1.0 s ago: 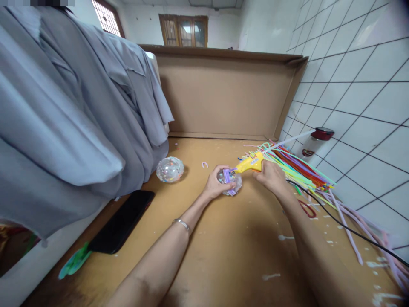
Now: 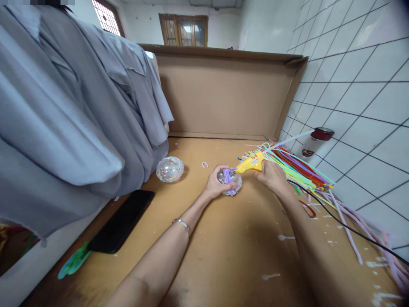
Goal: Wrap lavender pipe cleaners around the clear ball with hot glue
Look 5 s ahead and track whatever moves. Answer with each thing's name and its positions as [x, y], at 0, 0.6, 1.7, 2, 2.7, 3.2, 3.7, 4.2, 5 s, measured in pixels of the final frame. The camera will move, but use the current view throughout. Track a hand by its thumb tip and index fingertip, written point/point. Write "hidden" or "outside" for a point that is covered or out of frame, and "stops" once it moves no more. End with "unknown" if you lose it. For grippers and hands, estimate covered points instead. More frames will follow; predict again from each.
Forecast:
yellow hot glue gun: [252, 163] [252, 163] [259, 174] [257, 177] hidden hidden hidden hidden hidden
right hand: [255, 171]/[259, 171] [254, 170]/[258, 171] [258, 177]/[264, 179] [259, 176]/[266, 176] [235, 172]/[232, 175] [233, 178]/[232, 182] [233, 181]/[232, 186] stops

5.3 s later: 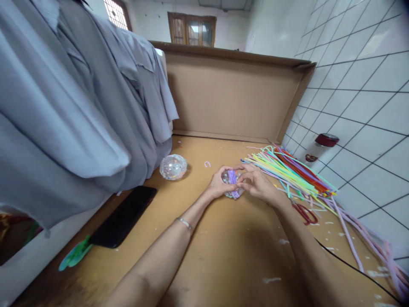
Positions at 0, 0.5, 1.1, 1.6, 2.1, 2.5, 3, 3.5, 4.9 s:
right hand: [238, 184]/[237, 187] [237, 184]/[236, 187] [237, 185]/[236, 187] [237, 184]/[237, 187] [238, 184]/[238, 186] [241, 183]/[240, 185] [241, 182]/[240, 184] [240, 182]/[239, 184] [241, 176]/[236, 174]

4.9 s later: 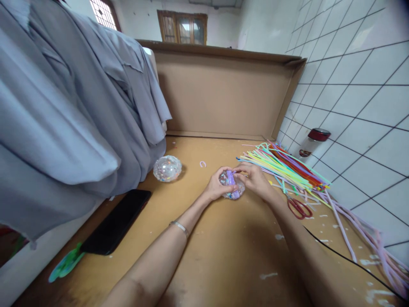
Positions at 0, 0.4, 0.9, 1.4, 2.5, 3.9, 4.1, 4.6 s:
clear ball wrapped with lavender pipe cleaners: [232, 184] [225, 177] [226, 178] stops
yellow hot glue gun: hidden [258, 183] [258, 180] [262, 152] [249, 160] stops
left hand: [237, 188]/[233, 171] [231, 179]/[223, 166] [231, 181]/[225, 168] [233, 183]/[227, 169] stops
right hand: [235, 174]/[231, 173] [252, 172]/[258, 176] [258, 184]/[265, 182] [259, 159]/[267, 158] [252, 168]/[257, 166] stops

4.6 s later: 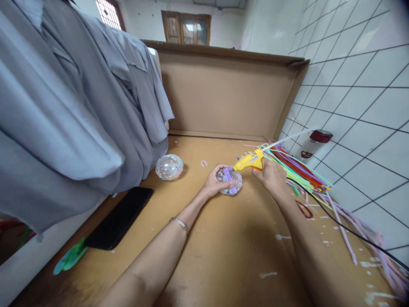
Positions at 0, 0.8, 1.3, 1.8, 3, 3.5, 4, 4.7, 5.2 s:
yellow hot glue gun: [251, 160] [251, 160] [252, 160] [252, 161] [263, 190] hidden hidden hidden hidden
right hand: [255, 169]/[259, 168] [255, 168]/[259, 168] [255, 169]/[259, 168] [254, 169]/[260, 167] [246, 169]/[244, 166] [236, 172]/[234, 174] [234, 174]/[233, 178] stops

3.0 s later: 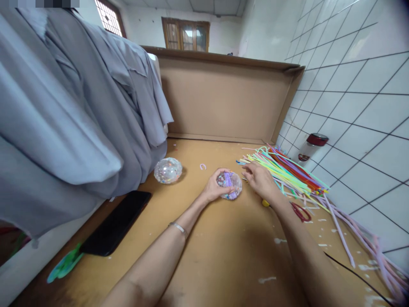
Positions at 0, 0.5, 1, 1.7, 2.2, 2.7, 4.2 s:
right hand: [244, 173]/[242, 170] [234, 176]/[232, 177] [232, 178]/[231, 182] [233, 180]/[231, 185] [234, 180]/[232, 184] stops

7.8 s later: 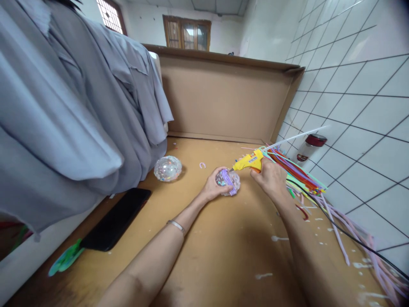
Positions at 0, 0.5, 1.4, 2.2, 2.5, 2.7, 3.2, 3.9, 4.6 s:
yellow hot glue gun: [251, 161] [249, 161] [249, 162] [251, 162] [250, 162] [251, 162] [251, 162] [251, 162] [258, 175]
right hand: [254, 169]/[259, 167] [253, 170]/[258, 168] [255, 171]/[258, 168] [256, 170]/[259, 169] [256, 170]/[259, 169] [256, 170]/[259, 169] [256, 170]/[259, 168] [255, 171]/[260, 170] [257, 180]/[266, 180]

